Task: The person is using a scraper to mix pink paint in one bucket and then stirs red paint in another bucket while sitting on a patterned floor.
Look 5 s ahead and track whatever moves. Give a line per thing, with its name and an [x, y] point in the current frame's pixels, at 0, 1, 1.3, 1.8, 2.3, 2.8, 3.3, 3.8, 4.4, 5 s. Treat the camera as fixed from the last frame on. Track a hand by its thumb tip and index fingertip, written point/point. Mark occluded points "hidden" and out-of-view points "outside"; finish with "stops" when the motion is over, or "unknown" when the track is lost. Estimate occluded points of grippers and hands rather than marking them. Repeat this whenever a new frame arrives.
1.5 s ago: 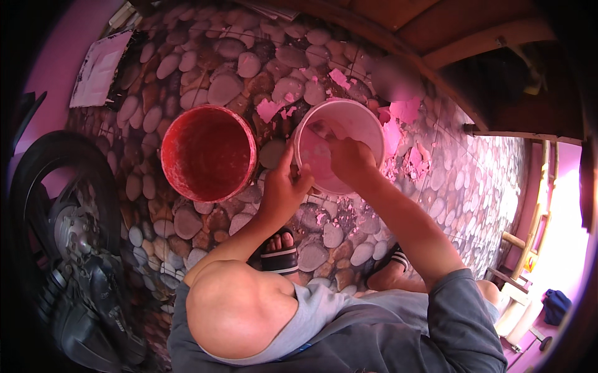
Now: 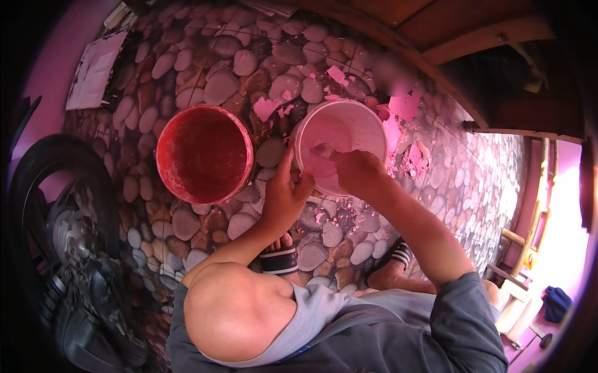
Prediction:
red paint bucket with white label: [205, 155] [205, 155] [205, 155] [244, 166] [251, 166] [122, 96] [203, 100] [158, 90] [243, 144] [260, 154]
white bucket with pink paint residue: [340, 147] [347, 158] [344, 170] stops
black-handled metal scraper: [333, 155] [344, 155] [358, 158] [271, 168] [267, 155] [296, 139] [319, 139] [363, 143] [363, 121] [281, 169]
left hand: [310, 174]/[295, 143] [322, 190]/[306, 153] [206, 162]/[210, 144] [209, 144]/[203, 129] [221, 144]/[213, 128] [148, 145]/[117, 149] [218, 157]/[211, 150] [195, 162]/[189, 158] [191, 147]/[184, 151] [233, 190]/[230, 196]
right hand: [345, 167]/[337, 159] [355, 170]/[350, 160] [384, 168]/[373, 154] [308, 185]/[296, 167] [274, 164]/[270, 156] [338, 173]/[317, 143] [353, 168]/[339, 141] [366, 157]/[356, 129] [382, 152]/[377, 123] [325, 188]/[305, 166]

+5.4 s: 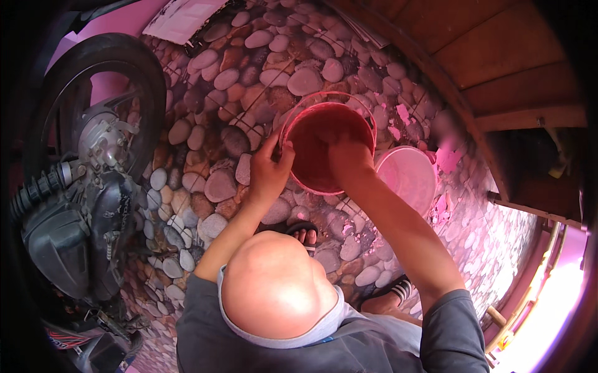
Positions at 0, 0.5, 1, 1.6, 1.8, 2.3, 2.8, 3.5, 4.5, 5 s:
red paint bucket with white label: [325, 146] [327, 148] [329, 147] [329, 147] [325, 146] [324, 147] [326, 144] [330, 144] [316, 146] [303, 128]
black-handled metal scraper: [329, 139] hidden hidden hidden hidden [363, 144] [347, 150] [326, 159] [306, 170] [321, 163]
left hand: [294, 143]/[287, 124] [294, 146]/[289, 133] [294, 145]/[284, 132] [292, 144]/[289, 134] [289, 144]/[286, 135] [285, 157]/[277, 142] [301, 166]/[289, 145] [301, 166]/[288, 146] [279, 171]/[266, 153] [268, 147]/[255, 137]
right hand: [340, 157]/[338, 150] [339, 158]/[340, 158] [340, 164]/[341, 163] [330, 163]/[332, 163] [347, 157]/[346, 156] [375, 161]/[373, 161] [341, 161]/[343, 161] [335, 165]/[336, 160] [315, 188]/[316, 187] [341, 178]/[335, 168]

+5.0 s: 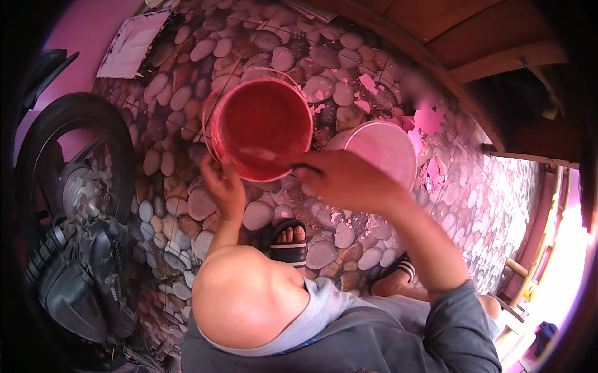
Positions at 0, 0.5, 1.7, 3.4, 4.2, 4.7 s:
red paint bucket with white label: [261, 127] [254, 109] stops
white bucket with pink paint residue: [377, 159] [377, 159] [373, 119] [364, 158] [382, 69] [386, 58]
black-handled metal scraper: [280, 161] [431, 142] [440, 106] [424, 131] [411, 97] [383, 79]
left hand: [227, 156]/[214, 149] [221, 166]/[231, 164] [296, 176]/[301, 168] [325, 197]/[319, 150] [320, 117]/[336, 126] [359, 318]/[344, 229]
right hand: [303, 172]/[299, 161] [415, 155]/[422, 149] [415, 133]/[425, 132] [395, 149]/[395, 138] [401, 101]/[394, 110] [388, 99]/[395, 95]

